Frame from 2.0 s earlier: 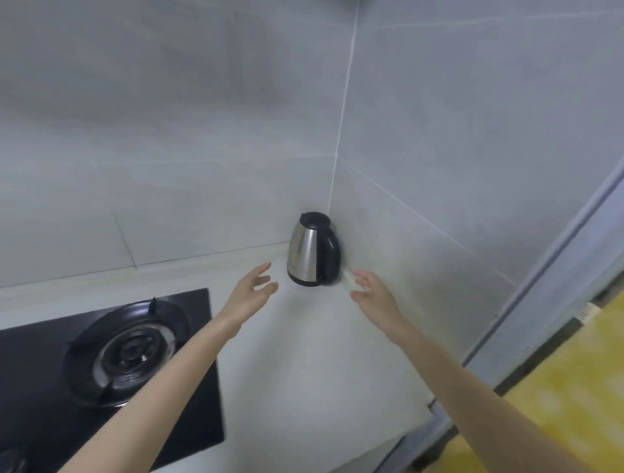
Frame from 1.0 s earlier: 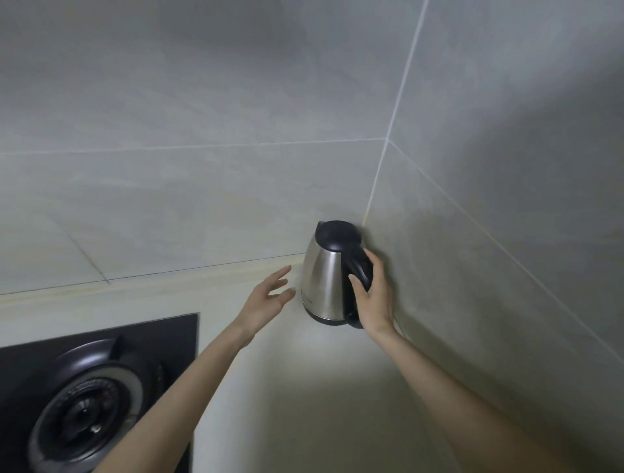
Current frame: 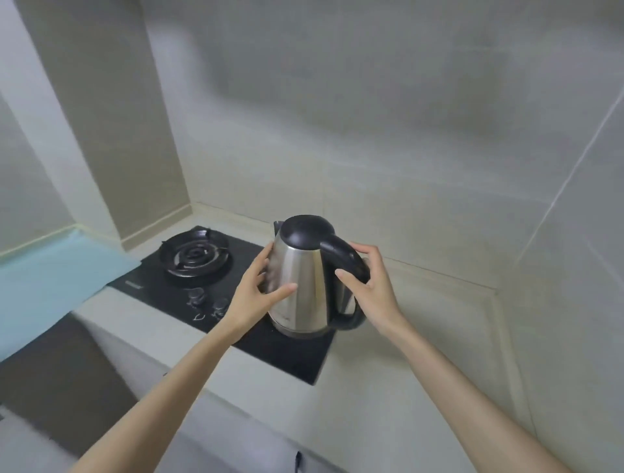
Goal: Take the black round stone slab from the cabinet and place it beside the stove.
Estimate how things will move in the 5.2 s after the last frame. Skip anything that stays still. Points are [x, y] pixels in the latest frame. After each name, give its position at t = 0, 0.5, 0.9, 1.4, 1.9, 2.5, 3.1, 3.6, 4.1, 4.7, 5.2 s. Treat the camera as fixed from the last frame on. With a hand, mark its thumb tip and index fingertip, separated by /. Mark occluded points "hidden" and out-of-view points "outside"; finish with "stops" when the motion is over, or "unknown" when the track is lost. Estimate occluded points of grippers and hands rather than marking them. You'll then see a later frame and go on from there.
steel electric kettle: [308, 277] outside outside hidden hidden hidden hidden hidden hidden hidden hidden
left hand: [298, 286]/[274, 240] outside outside unknown
right hand: [339, 273]/[346, 248] [8, 314]/[9, 277] outside outside unknown

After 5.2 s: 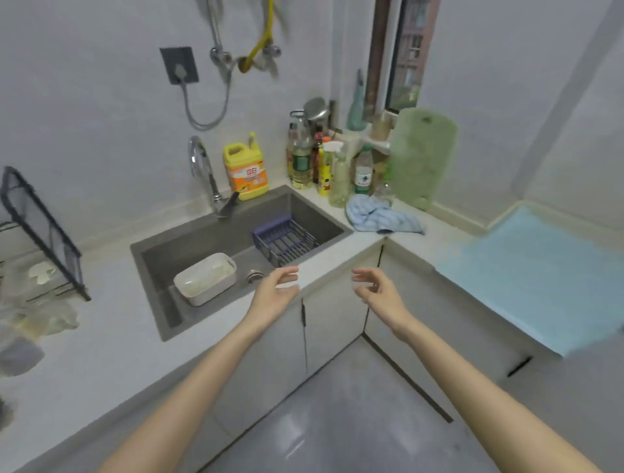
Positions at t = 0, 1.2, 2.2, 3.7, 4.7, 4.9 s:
wide white cabinet door: hidden outside outside [497, 391] [448, 353] [448, 353]
left hand: [295, 288]/[299, 271] outside outside [550, 413]/[518, 387] [620, 444]/[612, 432] [602, 431]/[593, 420]
right hand: [357, 287]/[352, 273] outside outside outside/[603, 413] outside outside

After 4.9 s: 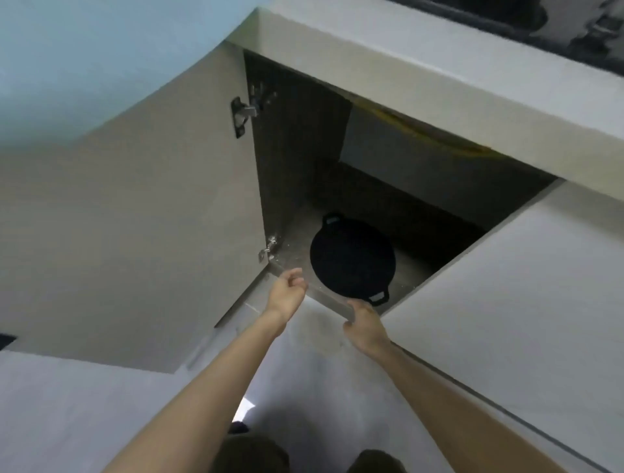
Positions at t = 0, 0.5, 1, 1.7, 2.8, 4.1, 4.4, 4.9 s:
black round stone slab: [352, 258] [352, 258] [352, 258] [336, 274] [303, 313] hidden hidden hidden
left hand: [303, 285]/[302, 272] [313, 284]/[316, 275] [315, 293]/[315, 288] [302, 296]/[304, 294] [226, 363]/[245, 353] unknown
right hand: [347, 323]/[348, 301] [350, 314]/[362, 296] [352, 323]/[355, 294] [349, 323]/[331, 297] [358, 369]/[297, 333] unknown

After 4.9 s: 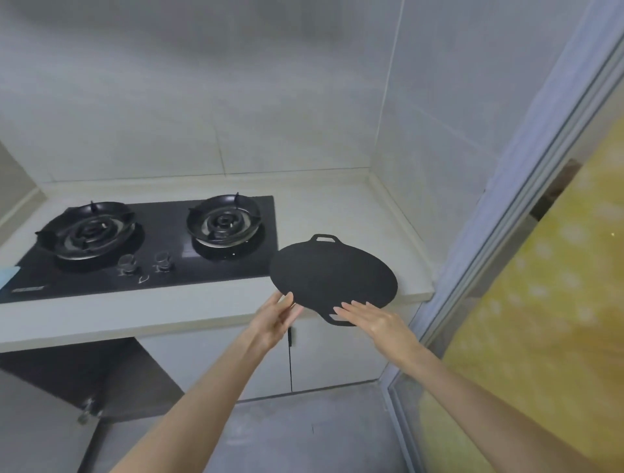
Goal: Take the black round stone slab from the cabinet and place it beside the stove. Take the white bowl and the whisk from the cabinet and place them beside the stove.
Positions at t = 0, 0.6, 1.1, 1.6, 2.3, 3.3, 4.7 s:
black round stone slab: [333, 279] [330, 251] [322, 224] [320, 214] stops
wide white cabinet door: [37, 429] [37, 429] [37, 429] [37, 429] [37, 429] [37, 429] outside
left hand: [294, 296]/[299, 283] [296, 256]/[300, 251] [281, 224]/[285, 225] [263, 211]/[265, 208] [234, 206]/[231, 204] outside outside
right hand: [389, 344]/[343, 312] [370, 308]/[338, 283] [325, 250]/[308, 238] [314, 236]/[296, 224] [272, 207]/[262, 203] outside outside

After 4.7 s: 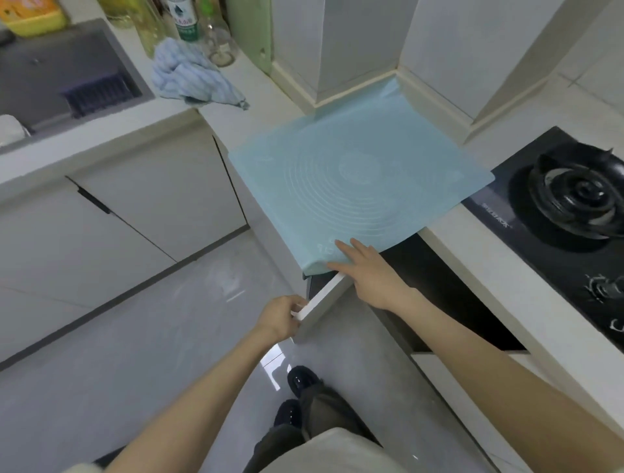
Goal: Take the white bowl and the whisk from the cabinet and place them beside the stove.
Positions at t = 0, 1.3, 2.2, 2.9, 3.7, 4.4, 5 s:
wide white cabinet door: [327, 297] [403, 288] [411, 283] [411, 283] [411, 283] hidden hidden
left hand: [294, 322]/[308, 305] [509, 365]/[494, 322] outside outside outside outside outside
right hand: [360, 276]/[326, 257] [602, 428]/[607, 381] outside outside outside outside outside

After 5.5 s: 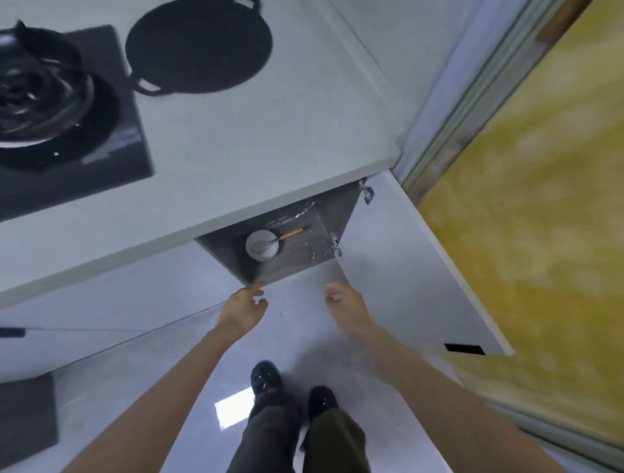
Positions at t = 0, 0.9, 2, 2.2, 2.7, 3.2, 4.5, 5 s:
white bowl: [261, 245] [261, 246] [282, 255] [289, 261] [292, 267] [309, 254] [243, 95] [238, 85]
whisk with wooden handle: [279, 238] [279, 238] [302, 246] [313, 250] [333, 256] [369, 233] [281, 66] [278, 61]
left hand: [262, 299]/[264, 283] [273, 260]/[266, 241] [283, 270]/[281, 251] [289, 278]/[288, 255] [288, 295]/[291, 257] [312, 305]/[312, 247] [227, 117]/[231, 107] [235, 107]/[236, 66]
right hand: [331, 299]/[325, 291] [289, 253]/[287, 250] [298, 260]/[293, 251] [307, 268]/[302, 256] [320, 284]/[310, 265] [351, 276]/[337, 247] [270, 96]/[261, 83] [283, 95]/[284, 92]

